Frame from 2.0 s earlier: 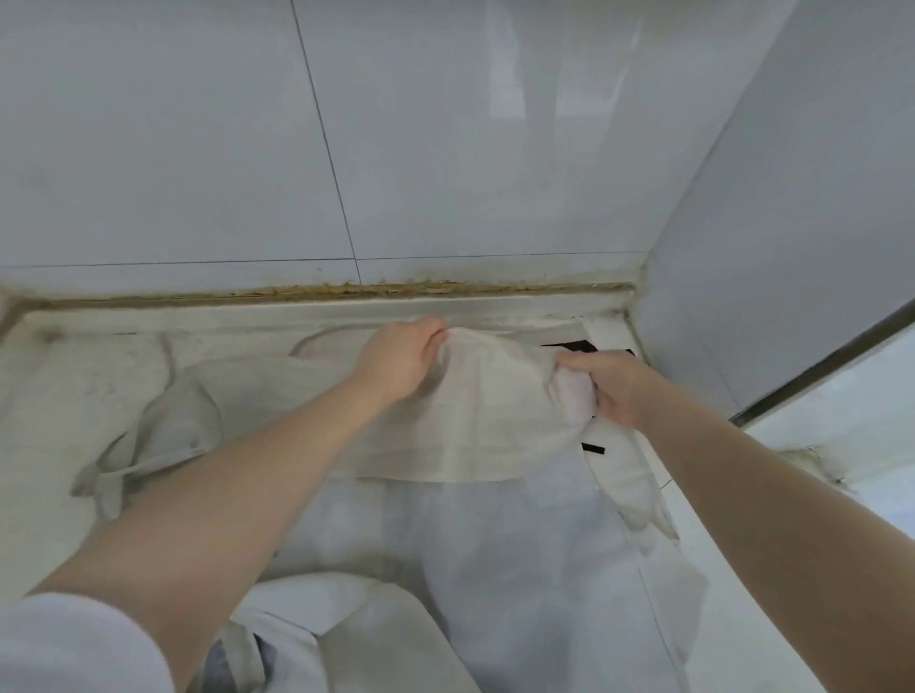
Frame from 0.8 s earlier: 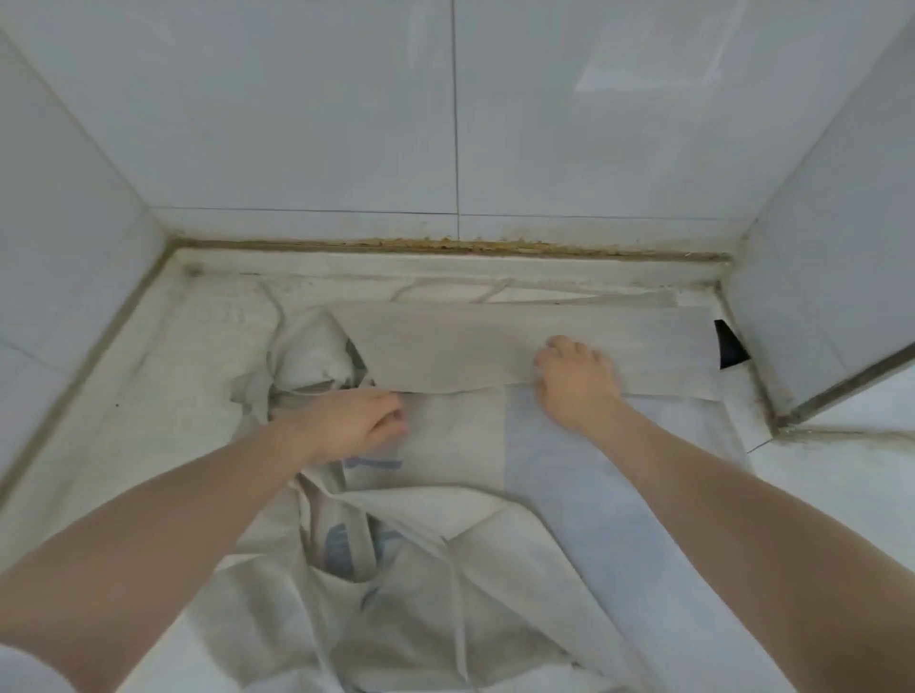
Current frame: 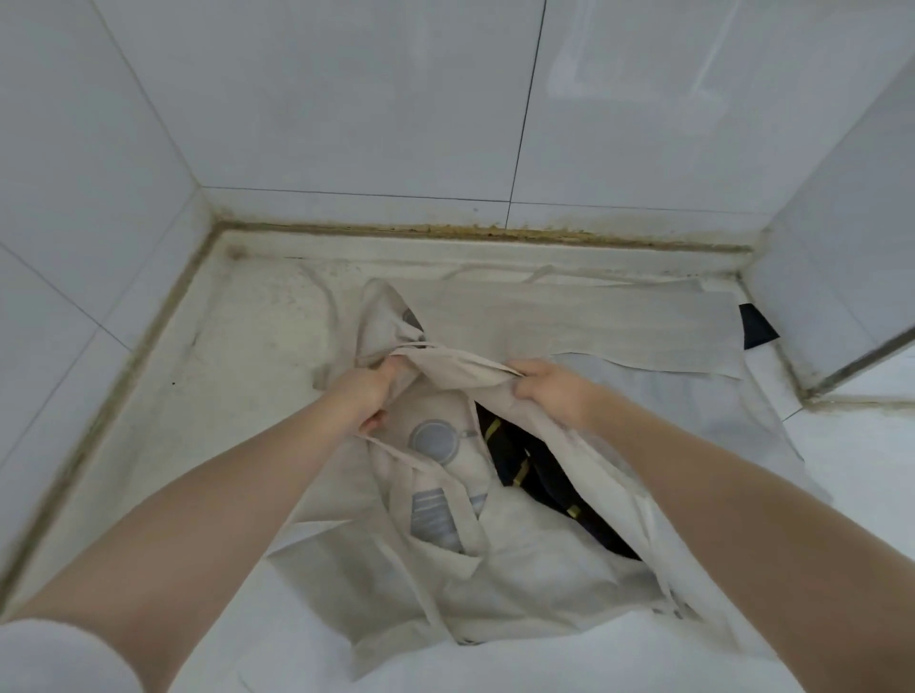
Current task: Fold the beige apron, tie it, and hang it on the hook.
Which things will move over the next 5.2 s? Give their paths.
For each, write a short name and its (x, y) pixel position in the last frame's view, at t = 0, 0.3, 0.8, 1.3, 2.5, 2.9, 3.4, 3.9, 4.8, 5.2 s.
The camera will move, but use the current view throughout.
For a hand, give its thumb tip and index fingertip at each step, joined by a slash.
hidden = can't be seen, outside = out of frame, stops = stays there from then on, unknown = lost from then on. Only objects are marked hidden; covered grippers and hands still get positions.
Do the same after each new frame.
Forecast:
beige apron with black cooking print: (522, 379) (517, 371) (496, 399) (485, 386) (462, 385) (446, 383) (480, 380) (489, 382) stops
left hand: (401, 350)/(390, 389) (353, 311)/(377, 323) (330, 425)/(299, 428) (479, 409)/(478, 398) (424, 422)/(417, 388) (365, 396)/(356, 424) (526, 451)/(524, 421) (590, 400)/(573, 396) (633, 472)/(603, 377) (571, 487)/(543, 380)
right hand: (515, 391)/(487, 370) (534, 400)/(491, 388) (503, 458)/(488, 455) (497, 403)/(488, 392) (493, 373)/(485, 363) (488, 447)/(477, 391) (585, 400)/(568, 394) (725, 402)/(734, 430) (766, 398)/(760, 380) (747, 477)/(671, 418)

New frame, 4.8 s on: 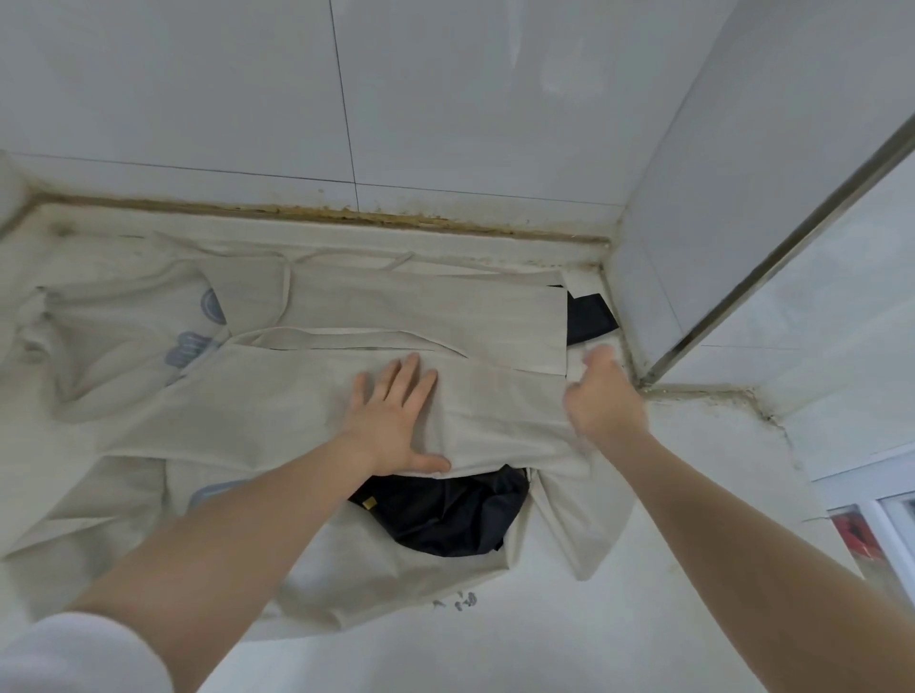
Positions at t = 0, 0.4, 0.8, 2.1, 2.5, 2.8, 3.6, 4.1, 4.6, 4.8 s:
beige apron with black cooking print: (315, 369) (317, 368) (311, 367) (277, 380) (291, 379) (284, 385) (278, 362) (306, 349) (310, 353) (300, 364)
left hand: (448, 462)/(432, 365) (384, 478)/(374, 368) (271, 341)/(271, 315) (252, 356)/(237, 338) (221, 434)/(220, 426) (211, 501)/(227, 427) (165, 390)/(161, 388) (319, 389)/(302, 376) (315, 397)/(319, 371) (387, 397)/(390, 390)
right hand: (580, 387)/(580, 369) (562, 466)/(506, 408) (358, 337)/(343, 325) (290, 329)/(287, 324) (355, 407)/(361, 377) (316, 487)/(302, 406) (350, 373)/(359, 381) (357, 379)/(357, 383) (497, 406)/(497, 411) (518, 440)/(520, 425)

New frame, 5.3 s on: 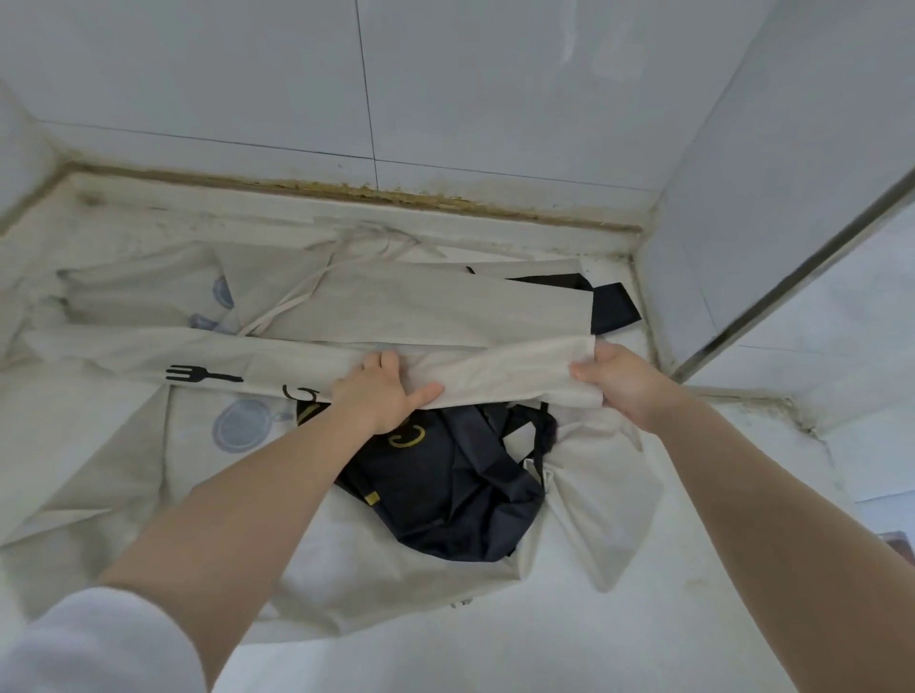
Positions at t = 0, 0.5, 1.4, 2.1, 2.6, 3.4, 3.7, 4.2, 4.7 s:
beige apron with black cooking print: (329, 347) (337, 337) (334, 339) (324, 327) (294, 342) (264, 336) (261, 341) (282, 348) (296, 345)
left hand: (439, 383)/(391, 360) (432, 389)/(400, 357) (295, 352)/(328, 287) (297, 349)/(301, 237) (281, 352)/(286, 256) (95, 245)/(112, 234) (172, 289)/(201, 243) (207, 329)/(160, 307) (379, 370)/(369, 298)
right hand: (567, 376)/(553, 372) (434, 387)/(427, 384) (359, 292)/(362, 277) (345, 262)/(329, 254) (267, 342)/(296, 310) (270, 361)/(299, 310) (276, 361)/(284, 269) (287, 352)/(308, 296) (378, 355)/(378, 303)

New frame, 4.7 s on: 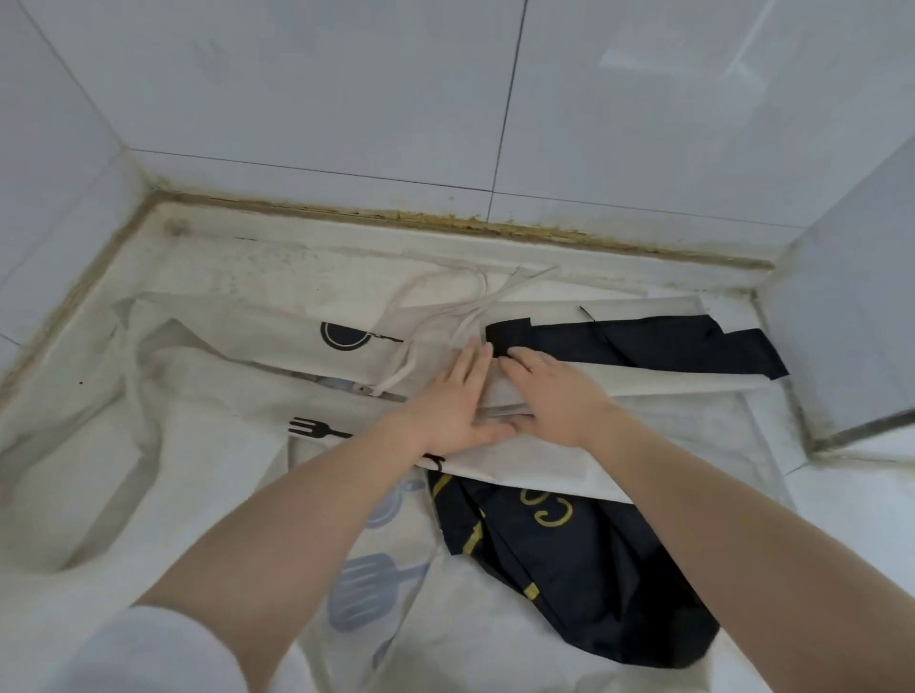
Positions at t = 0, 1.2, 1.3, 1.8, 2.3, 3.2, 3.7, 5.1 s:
beige apron with black cooking print: (415, 400) (432, 406) (433, 406) (441, 409) (437, 411) (402, 394) (370, 377) (408, 382)
left hand: (511, 432)/(489, 347) (592, 422)/(563, 355) (590, 425)/(555, 341) (580, 430)/(491, 351) (470, 423)/(476, 384) (312, 427)/(339, 398) (317, 365)/(321, 367) (392, 365)/(381, 335)
right hand: (505, 413)/(498, 352) (701, 402)/(716, 376) (680, 399)/(699, 366) (721, 391)/(706, 387) (569, 426)/(563, 390) (442, 406)/(454, 409) (374, 372)/(390, 381) (423, 358)/(443, 371)

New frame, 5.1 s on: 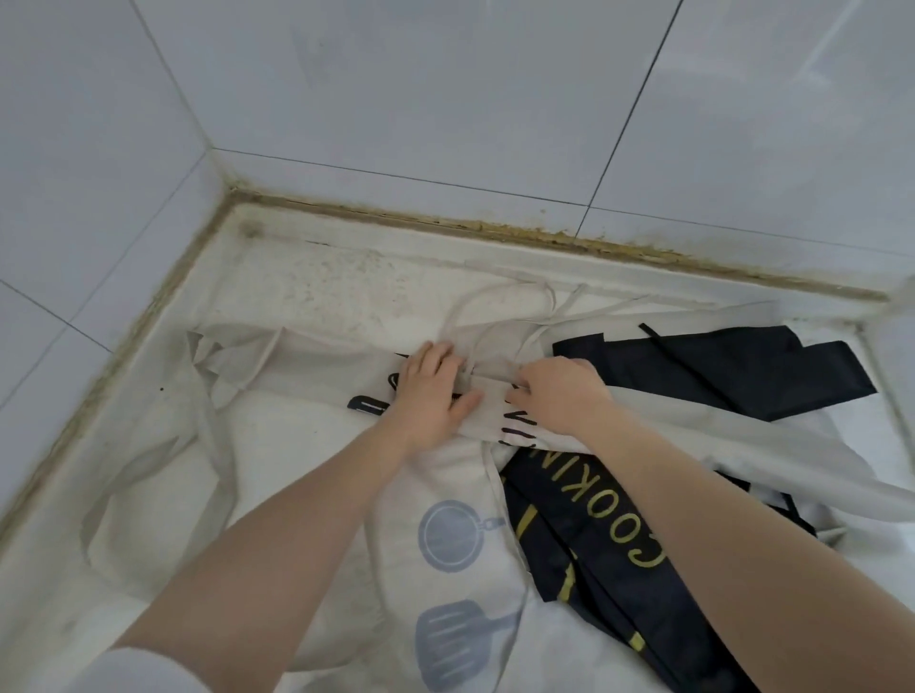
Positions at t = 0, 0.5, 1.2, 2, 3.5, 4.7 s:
beige apron with black cooking print: (489, 404) (494, 397) (487, 396) (507, 396) (582, 425) (517, 421)
left hand: (473, 386)/(458, 351) (434, 361)/(429, 362) (618, 382)/(595, 389) (656, 415)/(595, 375) (794, 423)/(763, 405) (687, 470)/(666, 467)
right hand: (508, 380)/(527, 396) (560, 372)/(573, 381) (642, 382)/(657, 394) (661, 422)/(636, 380) (841, 427)/(825, 420) (706, 439)/(711, 457)

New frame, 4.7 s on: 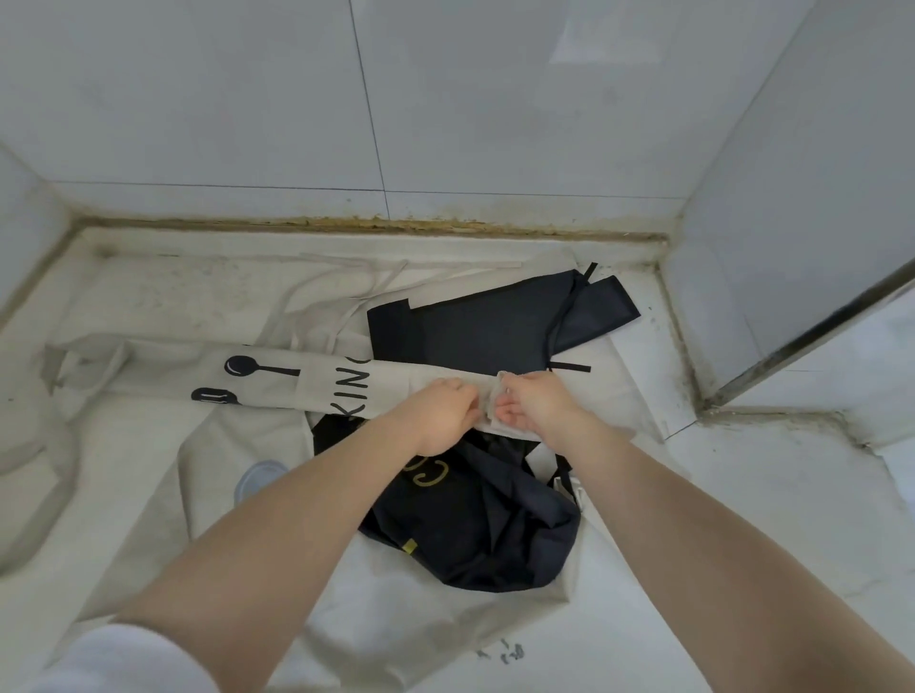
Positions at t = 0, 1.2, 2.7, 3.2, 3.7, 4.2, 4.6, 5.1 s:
beige apron with black cooking print: (322, 383) (308, 383) (290, 370) (287, 370) (263, 372) (269, 378) (264, 379) (283, 383)
left hand: (480, 406)/(472, 408) (463, 377)/(473, 386) (366, 380)/(361, 391) (349, 398)/(339, 399) (309, 398)/(316, 398) (289, 401)/(267, 358) (319, 412)/(258, 347) (325, 415)/(287, 361)
right hand: (501, 378)/(499, 392) (443, 344)/(452, 367) (372, 369)/(380, 366) (366, 364)/(360, 357) (326, 384)/(318, 398) (322, 354)/(290, 339) (305, 354)/(333, 360) (401, 362)/(410, 358)

